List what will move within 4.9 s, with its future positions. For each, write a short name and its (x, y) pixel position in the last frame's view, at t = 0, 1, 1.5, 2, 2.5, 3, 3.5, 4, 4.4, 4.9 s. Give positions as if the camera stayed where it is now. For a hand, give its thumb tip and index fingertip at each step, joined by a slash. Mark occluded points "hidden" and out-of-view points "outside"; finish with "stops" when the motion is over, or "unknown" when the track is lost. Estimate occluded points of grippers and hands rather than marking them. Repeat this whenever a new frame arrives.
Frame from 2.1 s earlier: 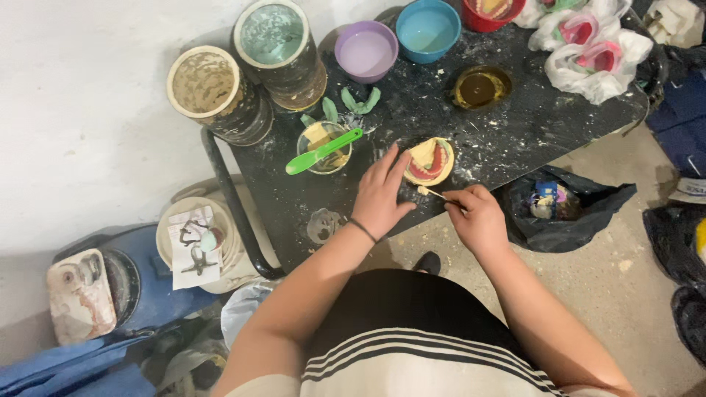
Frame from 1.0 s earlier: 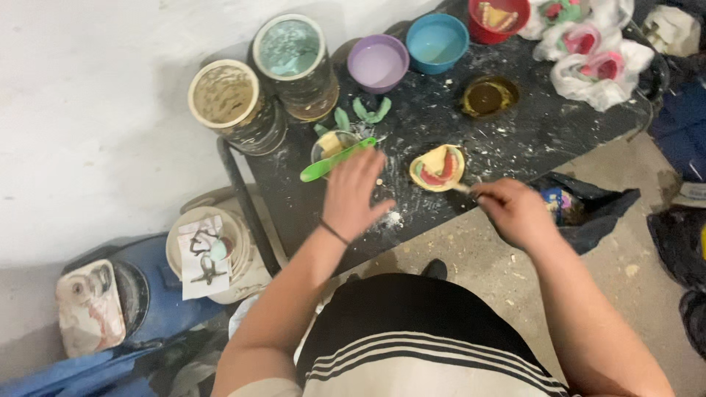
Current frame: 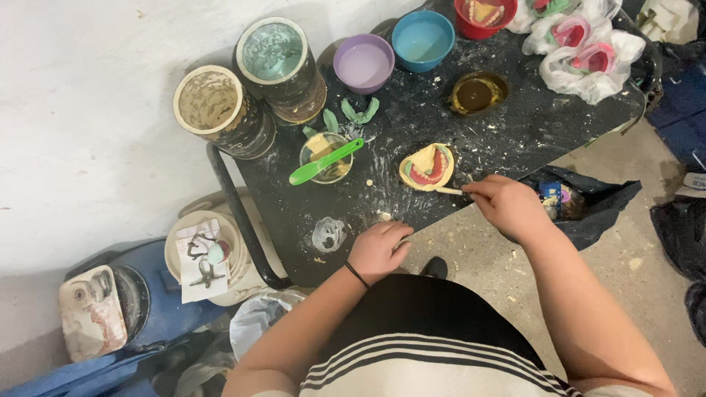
thin metal wax knife: (468, 193) (475, 178) (482, 162) (473, 198) (470, 173) (469, 179) (452, 212) (462, 199) (459, 192) (465, 189)
left hand: (409, 243)/(411, 232) (408, 243)/(411, 231) (408, 243)/(409, 230) (406, 215)/(408, 196) (419, 217)/(406, 161) (414, 247)/(414, 215) (412, 253)/(413, 235) (401, 254)/(402, 238) stops
right hand: (474, 198)/(467, 190) (478, 182)/(474, 177) (484, 168)/(482, 160) (473, 207)/(470, 195) (472, 167)/(467, 165) (470, 189)/(467, 179) (449, 220)/(451, 206) (462, 205)/(455, 193) (452, 193)/(445, 189) (461, 192)/(455, 190)

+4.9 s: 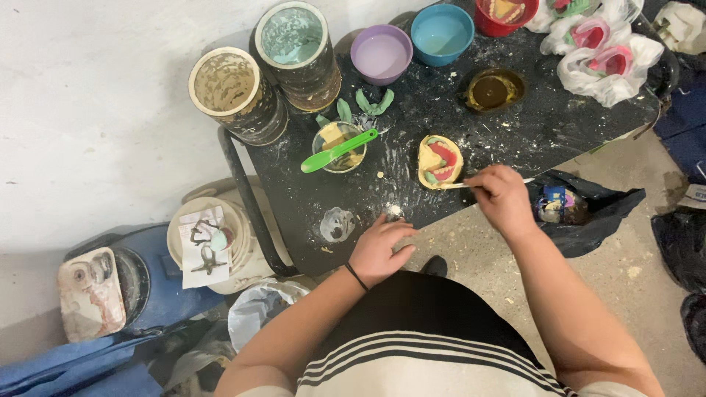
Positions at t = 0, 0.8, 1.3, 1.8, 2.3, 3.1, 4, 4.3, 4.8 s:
thin metal wax knife: (478, 184) (483, 181) (489, 175) (492, 170) (490, 164) (476, 140) (477, 198) (448, 215) (376, 167)
left hand: (414, 246)/(417, 233) (416, 248)/(418, 234) (416, 249)/(418, 235) (415, 245)/(417, 233) (416, 245)/(417, 232) (412, 246)/(414, 232) (414, 220)/(416, 208) (412, 225)/(415, 213) (364, 178)/(336, 113)
right hand: (473, 188)/(467, 185) (483, 185)/(477, 180) (483, 177)/(478, 173) (486, 174)/(480, 169) (488, 170)/(482, 162) (477, 143)/(472, 139) (475, 205)/(474, 192) (445, 223)/(444, 209) (381, 177)/(376, 166)

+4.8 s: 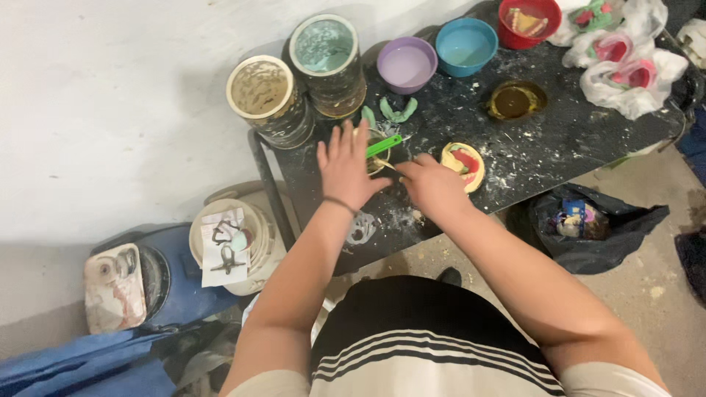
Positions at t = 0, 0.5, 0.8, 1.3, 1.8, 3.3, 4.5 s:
thin metal wax knife: (402, 172) (414, 171) (397, 168) (509, 154) (508, 189) (506, 188) (485, 198)
left hand: (389, 182)/(365, 119) (387, 171)/(368, 112) (389, 171)/(369, 114) (403, 183)/(383, 122) (457, 173)/(441, 120) (454, 193)/(435, 137) (423, 240)/(419, 207)
right hand: (406, 182)/(401, 171) (414, 178)/(416, 173) (396, 167)/(401, 172) (510, 152)/(504, 169) (513, 178)/(497, 185) (507, 196)/(505, 185) (491, 210)/(485, 196)

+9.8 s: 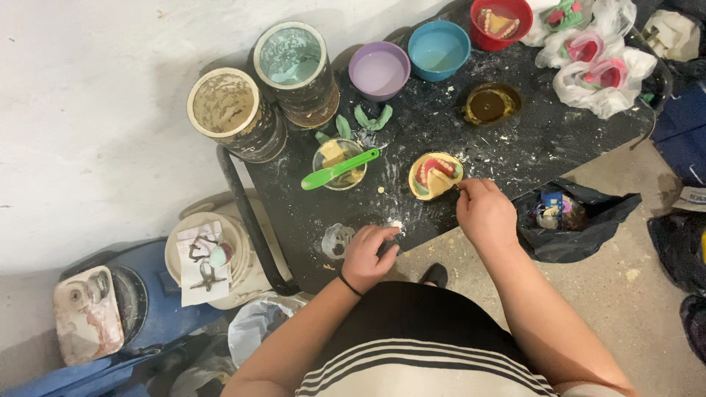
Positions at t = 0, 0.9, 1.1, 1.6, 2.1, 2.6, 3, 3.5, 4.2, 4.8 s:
thin metal wax knife: (460, 186) (460, 192) (468, 197) (474, 195) (471, 193) (467, 197) (455, 208) (368, 173) (407, 173) (457, 210)
left hand: (396, 246)/(398, 232) (397, 246)/(398, 231) (397, 246)/(399, 232) (396, 246)/(400, 231) (396, 247)/(399, 233) (396, 247)/(399, 233) (392, 247)/(394, 233) (365, 198)/(338, 130) (375, 188)/(339, 126) (389, 220)/(388, 197)
right hand: (465, 195)/(462, 188) (465, 200)/(463, 194) (474, 204)/(469, 196) (475, 203)/(474, 194) (468, 196)/(466, 190) (469, 202)/(464, 196) (457, 212)/(452, 206) (374, 176)/(373, 174) (413, 180)/(409, 176) (457, 220)/(452, 209)

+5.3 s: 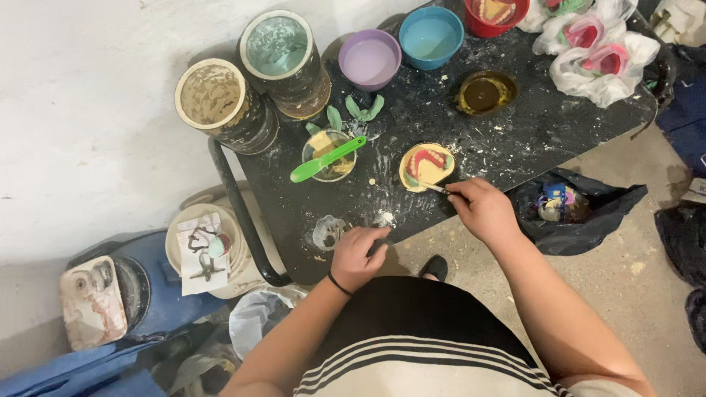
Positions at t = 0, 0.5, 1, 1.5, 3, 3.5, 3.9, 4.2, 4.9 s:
thin metal wax knife: (451, 193) (449, 184) (448, 180) (449, 187) (474, 182) (489, 176) (476, 173) (468, 163) (350, 166)
left hand: (386, 245)/(389, 232) (385, 242)/(388, 232) (385, 243)/(387, 234) (384, 243)/(388, 235) (384, 245)/(388, 238) (392, 226)/(389, 204) (398, 218)/(381, 171) (387, 233)/(391, 213) (339, 182)/(320, 125)
right hand: (451, 199)/(449, 189) (451, 190)/(450, 181) (451, 186)/(449, 178) (452, 190)/(449, 181) (477, 189)/(476, 180) (487, 170)/(483, 167) (476, 164)/(473, 162) (459, 168)/(460, 158) (368, 167)/(367, 169)

